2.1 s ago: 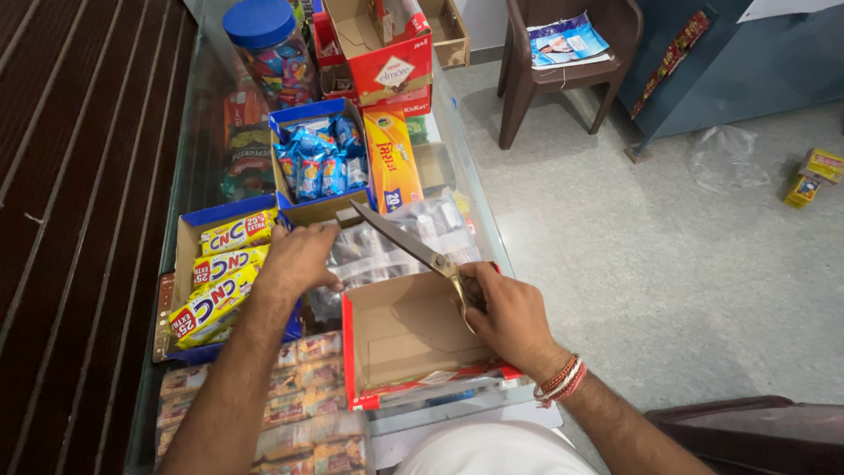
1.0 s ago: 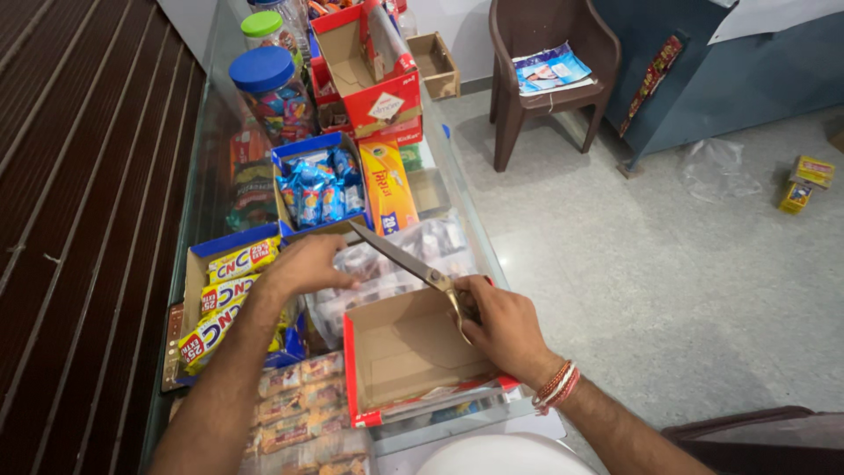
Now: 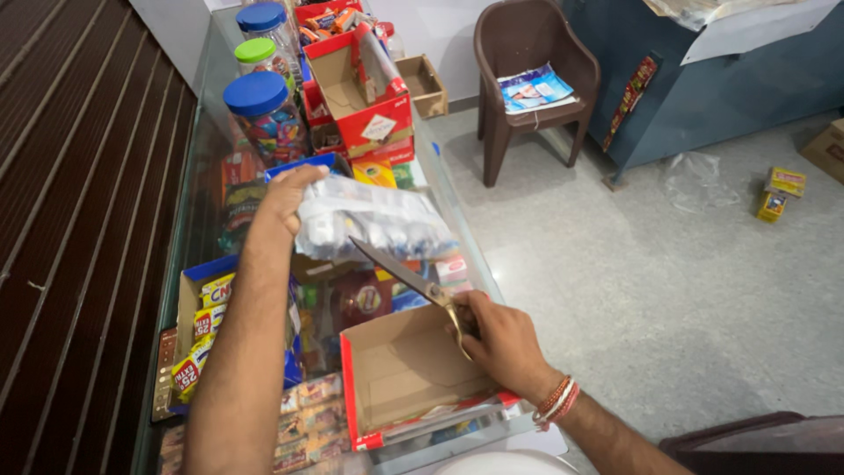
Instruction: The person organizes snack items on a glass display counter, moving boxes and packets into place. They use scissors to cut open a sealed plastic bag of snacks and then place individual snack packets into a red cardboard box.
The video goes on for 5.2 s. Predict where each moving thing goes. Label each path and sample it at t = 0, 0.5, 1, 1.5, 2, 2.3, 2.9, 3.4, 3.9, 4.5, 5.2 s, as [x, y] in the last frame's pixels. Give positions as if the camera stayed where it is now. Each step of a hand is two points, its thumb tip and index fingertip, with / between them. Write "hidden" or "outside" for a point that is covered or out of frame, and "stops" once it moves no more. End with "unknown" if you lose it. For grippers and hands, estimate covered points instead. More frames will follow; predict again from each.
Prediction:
large scissors with brass handles: [421, 284] [417, 283] [385, 262] [342, 275] [344, 261] [332, 252] [323, 251] [315, 249] [306, 239] [316, 255] [461, 223]
clear plastic bag of snacks: [373, 222] [369, 205] [360, 205] [357, 203] [356, 199] [354, 201] [361, 201] [359, 207] [363, 208] [364, 218] [364, 218]
thin clear plastic strip: hidden hidden hidden hidden hidden hidden hidden hidden [286, 227] [276, 234] [253, 219]
left hand: [324, 172]/[318, 170] [310, 186]/[301, 180] [298, 216]/[279, 200] [296, 214]/[299, 204] [298, 214]/[283, 193] [297, 217]/[277, 199] [294, 219]/[280, 204] [290, 233]/[283, 217] [283, 240]/[291, 220] [269, 244]/[273, 225] [299, 236]/[280, 229]
right hand: [454, 330]/[459, 300] [455, 330]/[458, 299] [399, 315]/[407, 308] [363, 298]/[385, 328] [361, 288]/[361, 310] [339, 260]/[343, 287] [326, 269]/[344, 295] [313, 264]/[339, 291] [308, 250]/[320, 275] [316, 278]/[348, 299] [468, 267]/[489, 250]

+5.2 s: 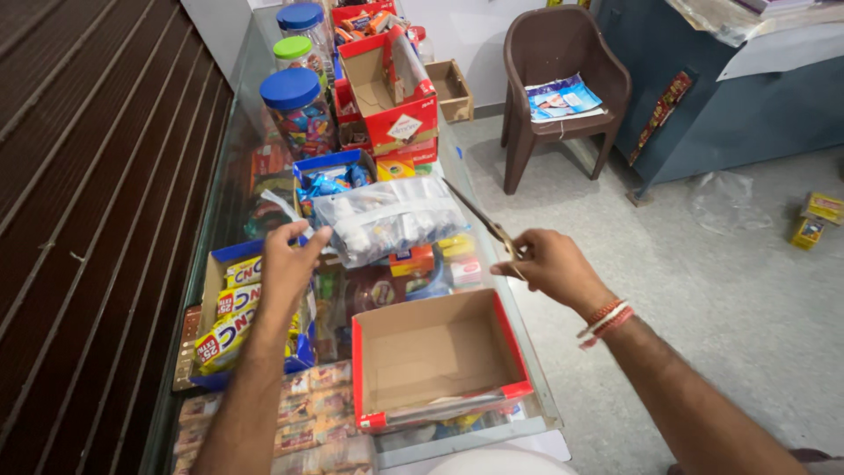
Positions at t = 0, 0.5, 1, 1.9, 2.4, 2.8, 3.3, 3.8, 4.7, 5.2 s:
large scissors with brass handles: [492, 227] [491, 271] [467, 259] [454, 268] [444, 266] stops
clear plastic bag of snacks: [390, 219] [388, 220] [386, 221] [386, 221] [386, 221] [381, 215] [387, 208] [426, 123] [363, 134] [339, 194]
thin clear plastic strip: [286, 212] [316, 220] [307, 222] [333, 289] [338, 307] stops
left hand: [328, 231]/[310, 223] [344, 228]/[336, 232] [333, 239]/[313, 234] [344, 302]/[330, 306] [349, 255]/[327, 251] [334, 228]/[335, 236] [353, 216]/[352, 220] [406, 146]/[409, 150] [309, 186]/[321, 191] [284, 181]/[268, 165]
right hand: [493, 271]/[514, 256] [505, 306]/[524, 300] [465, 284]/[480, 255] [461, 276]/[456, 265] [464, 249]/[464, 242] [425, 242]/[428, 218] [380, 268]/[379, 188] [432, 170]/[454, 101] [374, 151]/[410, 113] [355, 228]/[383, 204]

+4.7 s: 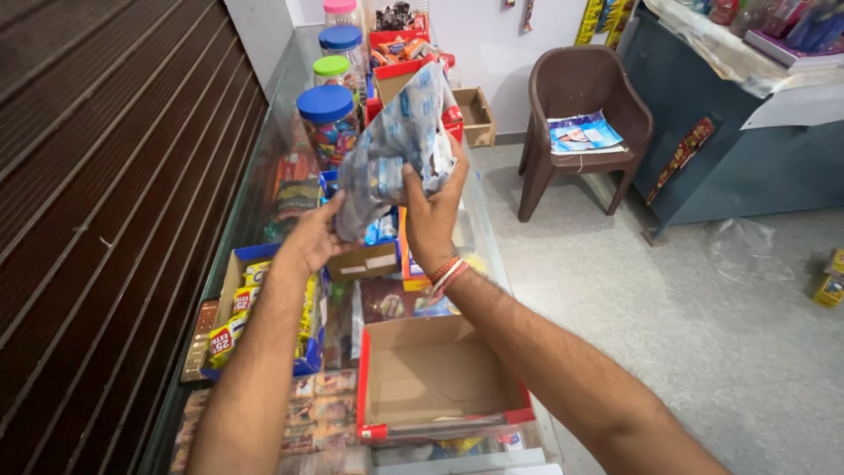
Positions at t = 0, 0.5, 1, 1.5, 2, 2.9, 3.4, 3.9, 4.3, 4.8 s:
clear plastic bag of snacks: [396, 152] [365, 207] [362, 206] [365, 209] [355, 210] [359, 212] [366, 228] stops
small dark brown snack packet: hidden hidden hidden hidden hidden [412, 262] [430, 279] [495, 330] [503, 349] [423, 383]
small dark brown snack packet: hidden hidden hidden hidden hidden [391, 269] [386, 281] [395, 309] [390, 334] [389, 333]
left hand: [337, 197]/[348, 203] [313, 191]/[300, 174] [397, 230]/[378, 203] [391, 263]/[389, 228] [370, 264]/[369, 235] [380, 263]/[389, 268] [379, 270]/[394, 285] [401, 313]/[400, 313] [396, 340]/[395, 339] [390, 336]/[397, 341]
right hand: [407, 169]/[444, 135] [379, 241]/[407, 220] [432, 228]/[424, 231] [414, 237]/[430, 218] [395, 241]/[407, 231] [416, 238]/[404, 249] [427, 266]/[421, 270] [478, 341]/[495, 309] [488, 362]/[504, 325] [406, 388]/[412, 364]

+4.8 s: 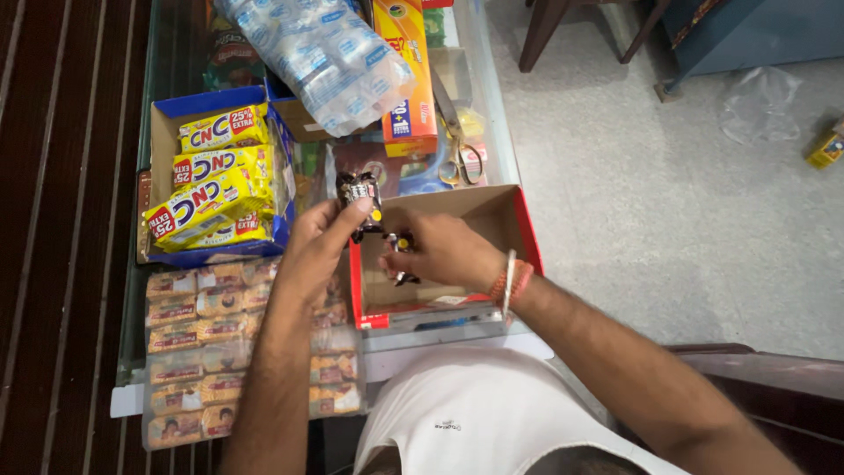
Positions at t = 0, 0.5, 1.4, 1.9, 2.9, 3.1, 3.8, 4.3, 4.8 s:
small dark brown snack packet: [402, 257] [374, 256] [374, 259] [378, 259] [381, 251] stops
small dark brown snack packet: [360, 203] [353, 202] [354, 203] [354, 203] [369, 202] [386, 203] [415, 225] [407, 248] [406, 250]
left hand: [362, 207]/[371, 212] [357, 207]/[367, 212] [358, 210]/[368, 215] [359, 210]/[368, 217] [384, 216]/[358, 204] [397, 215]/[379, 201] [381, 208]/[372, 204] [356, 218]/[367, 200] [354, 220]/[364, 204]
right hand: [383, 262]/[389, 236] [380, 257]/[386, 241] [392, 271]/[391, 261] [397, 278]/[404, 270] [413, 249]/[417, 172] [402, 260]/[403, 159] [426, 249]/[426, 201] [418, 267]/[414, 225] [412, 280]/[407, 225]

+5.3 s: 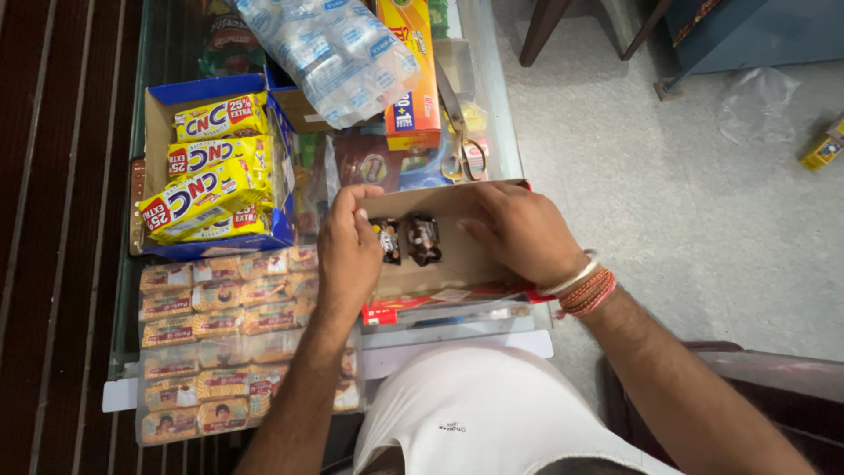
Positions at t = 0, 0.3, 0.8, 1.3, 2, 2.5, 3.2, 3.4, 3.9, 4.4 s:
right hand: [464, 224]/[466, 193] [469, 224]/[468, 196] [466, 231]/[466, 199] [467, 233]/[467, 199] [467, 231]/[465, 198] [467, 233]/[466, 199] [470, 239]/[469, 208] [472, 247]/[467, 217] [477, 257]/[474, 248] [472, 265]/[458, 245]

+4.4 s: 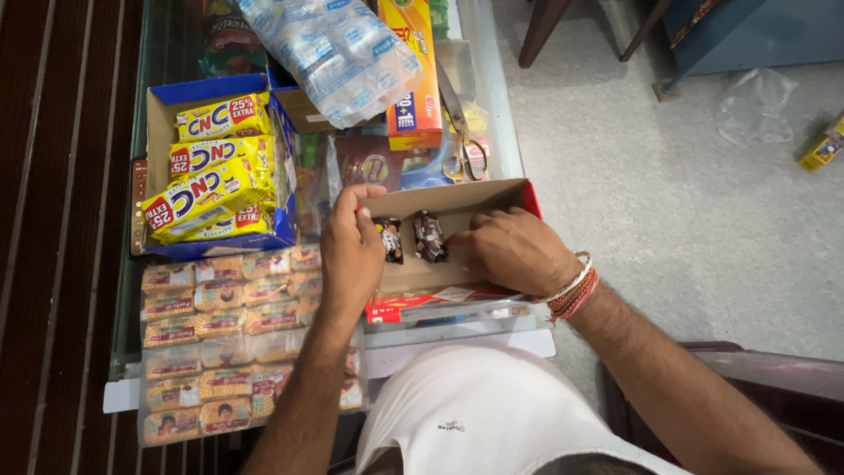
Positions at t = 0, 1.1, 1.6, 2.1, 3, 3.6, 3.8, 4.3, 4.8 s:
clear plastic bag of snacks: [332, 50] [332, 50] [332, 50] [332, 50] [332, 50] [304, 26] stops
right hand: [470, 266]/[456, 247] [466, 272]/[436, 226] [468, 272]/[442, 236] [443, 222]/[448, 214] [386, 164]/[362, 106] [355, 119]/[340, 86] [354, 105]/[323, 64] [344, 93]/[324, 54] [345, 88]/[329, 68]

